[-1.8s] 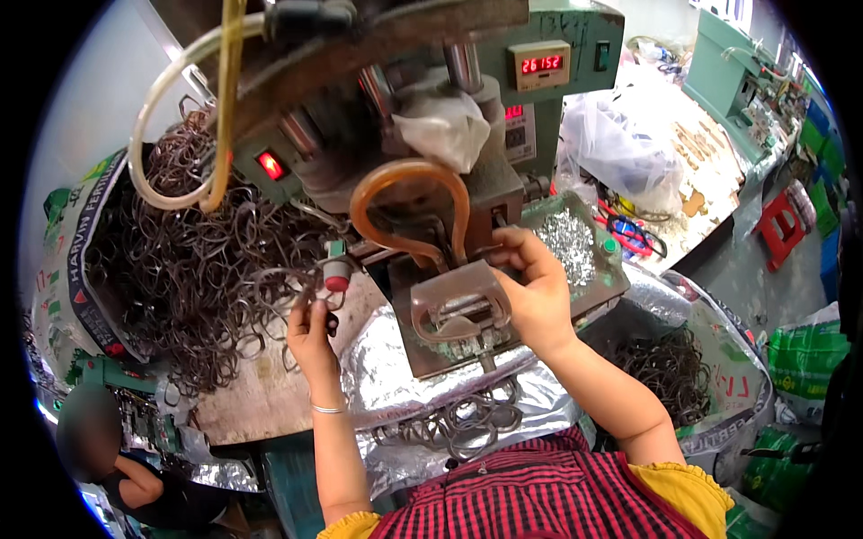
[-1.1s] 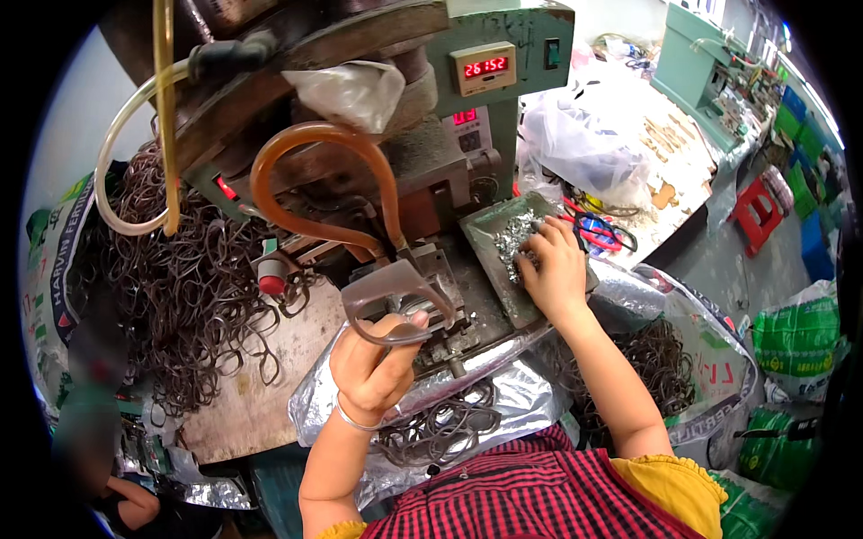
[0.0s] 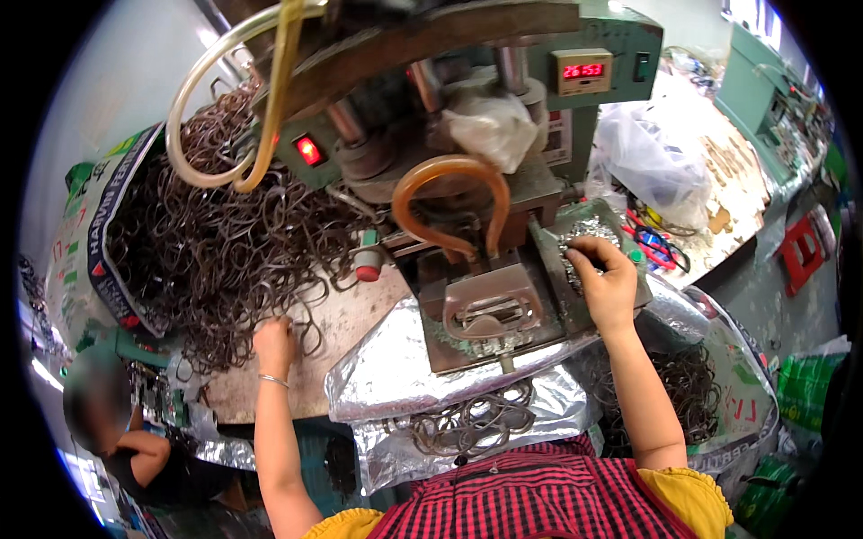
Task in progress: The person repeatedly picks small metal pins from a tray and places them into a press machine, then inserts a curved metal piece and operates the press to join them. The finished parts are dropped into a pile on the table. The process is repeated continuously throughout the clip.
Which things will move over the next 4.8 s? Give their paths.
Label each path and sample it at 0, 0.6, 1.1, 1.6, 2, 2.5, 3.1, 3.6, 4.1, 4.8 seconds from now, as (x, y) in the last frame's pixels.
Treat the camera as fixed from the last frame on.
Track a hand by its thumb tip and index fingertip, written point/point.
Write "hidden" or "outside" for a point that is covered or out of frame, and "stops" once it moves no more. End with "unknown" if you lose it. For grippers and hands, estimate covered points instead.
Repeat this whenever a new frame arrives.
brown eyeglass frame: (302, 323) (354, 280) (327, 287) (321, 241) (321, 304) (323, 240) (495, 289) (482, 299) (510, 296) (496, 302)
left hand: (288, 329)/(289, 324) (352, 285)/(355, 275) (351, 300)/(329, 272) (331, 259)/(313, 228) (341, 313)/(321, 279) (335, 261)/(315, 233) (469, 322)/(495, 308) (467, 320)/(484, 320) (483, 326)/(495, 316) (295, 218)/(294, 227)
right hand: (573, 255)/(574, 247) (515, 271)/(517, 247) (495, 285)/(506, 239) (580, 258)/(585, 248) (589, 240)/(591, 236) (494, 276)/(506, 235) (573, 247)/(579, 230) (612, 242)/(616, 238) (601, 231)/(606, 224) (603, 270)/(606, 263)

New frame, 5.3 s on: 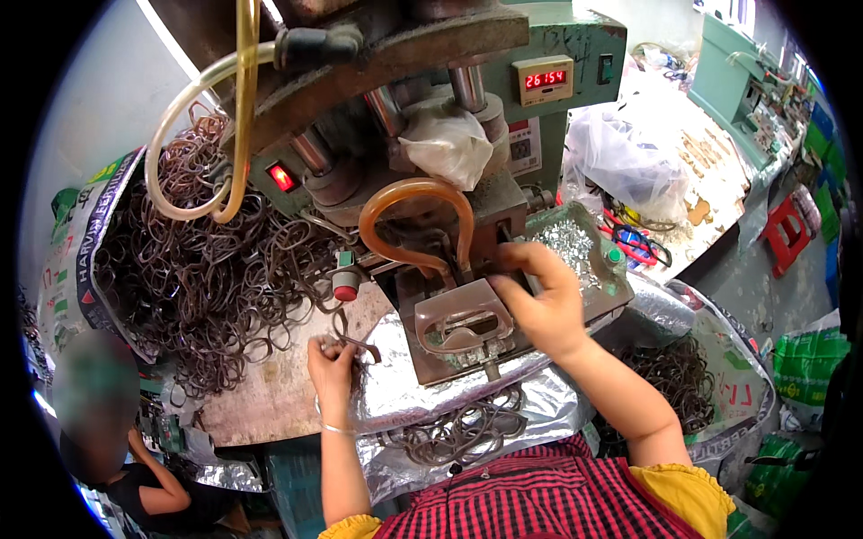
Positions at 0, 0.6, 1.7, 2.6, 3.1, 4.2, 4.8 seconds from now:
brown eyeglass frame: (345, 340) (387, 308) (459, 319) (459, 319) (459, 319) hidden hidden
brown eyeglass frame: hidden hidden hidden (280, 260) (289, 287) (422, 307) (452, 306)
left hand: (351, 345)/(335, 343) (409, 359)/(414, 345) (258, 328)/(254, 319) (289, 262)/(279, 274) (296, 315)/(286, 300) (432, 352)/(444, 341) (442, 335)/(466, 329)
right hand: (499, 284)/(499, 259) (497, 312)/(486, 264) (569, 248)/(561, 242) (511, 277)/(505, 255) (470, 289)/(475, 240) (586, 301)/(597, 285) (557, 249)/(556, 239)

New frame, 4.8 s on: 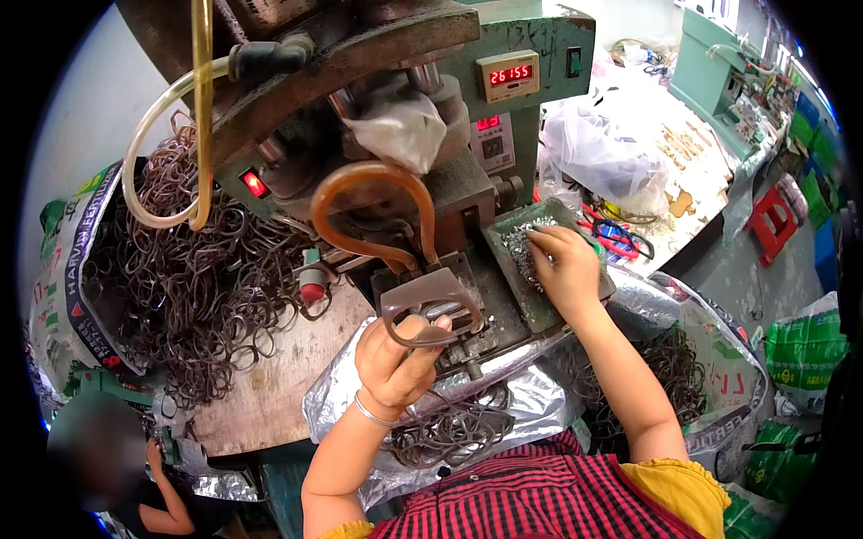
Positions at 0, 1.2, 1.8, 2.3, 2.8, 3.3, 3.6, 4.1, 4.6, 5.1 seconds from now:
brown eyeglass frame: (431, 307) (518, 301) (518, 301) hidden hidden hidden hidden hidden hidden hidden
brown eyeglass frame: hidden (261, 314) (275, 338) (417, 290) (419, 313) (436, 317) (436, 317) (436, 317) (436, 317) hidden
brown eyeglass frame: hidden hidden hidden hidden hidden hidden hidden (279, 314) (253, 284) (275, 303)
left hand: (420, 335)/(441, 328) (282, 327)/(279, 323) (294, 348)/(279, 320) (418, 340)/(435, 323) (419, 334)/(431, 335) (302, 365)/(299, 352) (260, 371)/(268, 348) (276, 320)/(283, 318) (271, 302)/(246, 278) (309, 321)/(300, 307)
right hand: (535, 246)/(534, 236) (605, 297)/(603, 287) (461, 279)/(466, 239) (540, 264)/(548, 249) (519, 268)/(522, 253) (580, 246)/(571, 241) (536, 242)/(531, 235) (540, 273)/(542, 263) (436, 288)/(445, 259) (452, 323)/(455, 270)

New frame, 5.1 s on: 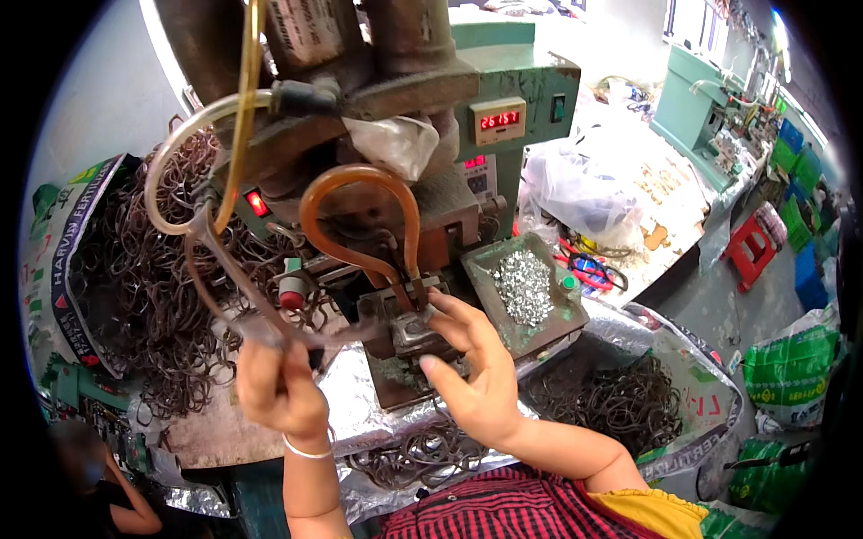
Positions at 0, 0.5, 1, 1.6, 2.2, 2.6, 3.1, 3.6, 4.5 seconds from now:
brown eyeglass frame: (266, 321) (403, 338) (422, 337) (422, 337) (422, 337) (422, 337) hidden hidden hidden
brown eyeglass frame: hidden (296, 359) (296, 359) (285, 354) (301, 327) (296, 336) (348, 322) (409, 329) (418, 333)
left hand: (296, 341)/(290, 326) (403, 354)/(421, 348) (377, 410)/(381, 399) (290, 360)/(286, 358) (298, 344)/(293, 328) (296, 360)/(287, 346) (365, 368)/(378, 352) (399, 361)/(419, 351) (404, 364)/(425, 352)
right hand: (433, 349)/(438, 298) (522, 275)/(530, 269) (534, 284)/(536, 280) (563, 306)/(564, 299) (449, 299)/(454, 273) (441, 312)/(445, 279) (455, 328)/(449, 287) (519, 292)/(526, 285) (502, 301)/(503, 286)

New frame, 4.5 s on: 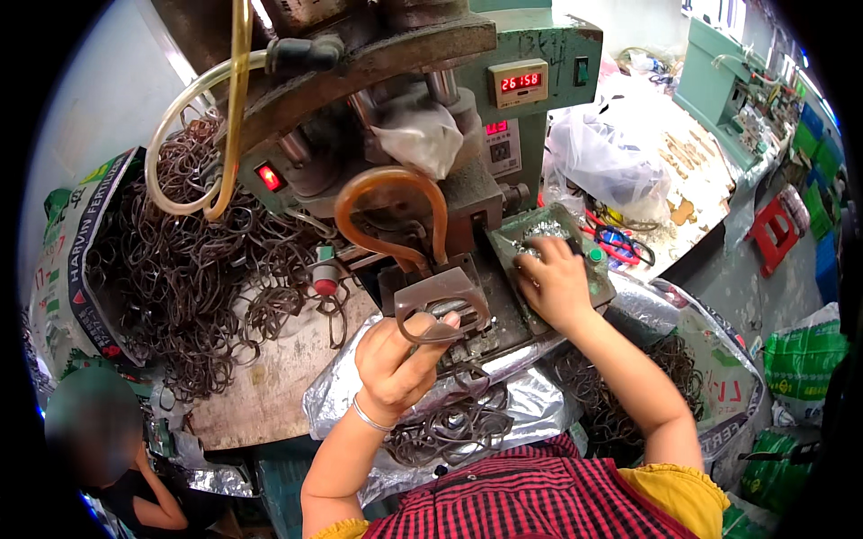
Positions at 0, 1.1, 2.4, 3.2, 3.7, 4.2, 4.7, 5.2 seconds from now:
brown eyeglass frame: (441, 306) (405, 333) hidden hidden hidden hidden hidden hidden
brown eyeglass frame: hidden (301, 320) (428, 311) (445, 304) (445, 304) (445, 304) (445, 304) hidden
brown eyeglass frame: hidden hidden hidden hidden (260, 292) (301, 287) (268, 263) (427, 286)
left hand: (426, 337)/(447, 324) (289, 331)/(292, 317) (420, 330)/(432, 329) (375, 369)/(369, 356) (261, 312)/(271, 297) (304, 305)/(299, 290) (286, 281)/(261, 255) (422, 331)/(442, 315)
right hand: (527, 273)/(527, 258) (593, 312)/(593, 303) (581, 235)/(589, 211) (473, 251)/(475, 248) (570, 269)/(570, 260) (478, 278)/(475, 261) (442, 292)/(449, 238) (547, 268)/(555, 256)

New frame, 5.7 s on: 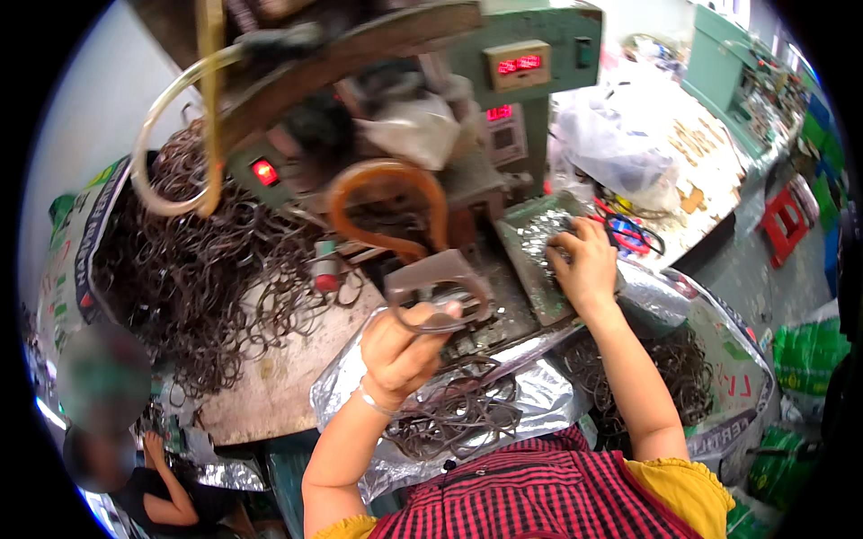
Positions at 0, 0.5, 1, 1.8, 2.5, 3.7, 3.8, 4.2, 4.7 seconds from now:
brown eyeglass frame: (436, 291) (467, 293) (467, 293) hidden hidden hidden hidden hidden hidden
brown eyeglass frame: hidden hidden hidden (288, 289) (417, 271) (461, 292) stops
brown eyeglass frame: hidden hidden hidden hidden hidden (321, 324) (321, 324) (327, 315) (275, 318)
left hand: (437, 327)/(450, 317) (219, 348)/(214, 335) (288, 316)/(285, 306) (276, 298)/(276, 283) (414, 319)/(434, 303) (264, 331)/(261, 323) (300, 308)/(292, 311) (330, 321)/(323, 312) (297, 311)/(278, 286)
right hand: (551, 251)/(557, 242) (577, 242)/(577, 231) (615, 273)/(615, 267) (452, 281)/(460, 231) (564, 273)/(572, 265) (569, 224)/(564, 221) (548, 229)/(545, 222) (590, 281)/(586, 270) (463, 273)/(466, 235)

